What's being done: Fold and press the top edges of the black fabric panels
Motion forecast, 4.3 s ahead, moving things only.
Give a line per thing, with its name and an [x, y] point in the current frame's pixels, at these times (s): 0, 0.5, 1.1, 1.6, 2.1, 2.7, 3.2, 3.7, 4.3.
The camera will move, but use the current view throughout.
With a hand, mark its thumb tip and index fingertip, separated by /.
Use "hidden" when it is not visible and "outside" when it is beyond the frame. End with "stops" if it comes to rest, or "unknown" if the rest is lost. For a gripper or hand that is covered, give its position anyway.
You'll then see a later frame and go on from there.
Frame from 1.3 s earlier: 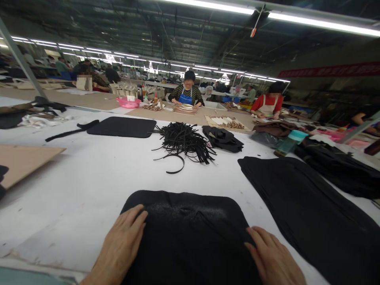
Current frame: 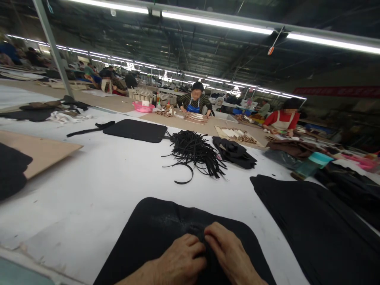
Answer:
black fabric panel: [184, 244] [181, 238] [180, 238] [182, 237] [185, 242] [194, 245] [197, 245] [210, 243] [205, 244]
left hand: [200, 275]/[200, 270] [207, 272]/[203, 268] [209, 275]/[209, 269] [208, 265]/[207, 261] [204, 273]/[210, 257] [203, 272]/[210, 258] [203, 261]/[212, 257] [199, 248]/[205, 248] [196, 210]/[196, 206]
right hand: [209, 236]/[204, 241] [180, 209]/[181, 205] [183, 203]/[183, 209] [184, 198]/[188, 205] [205, 212]/[202, 210] [220, 201]/[216, 203] [223, 202]/[220, 203] [222, 204]/[220, 210] [223, 205]/[219, 209]

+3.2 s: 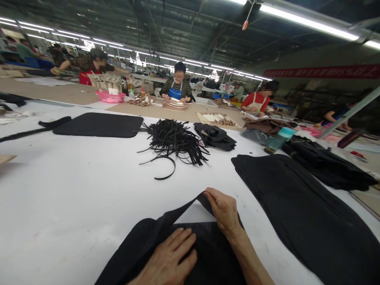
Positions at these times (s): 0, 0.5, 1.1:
black fabric panel: [181, 247] [194, 244] [190, 243]
left hand: [189, 262]/[197, 255] [179, 260]/[187, 254] [177, 209]/[178, 203]

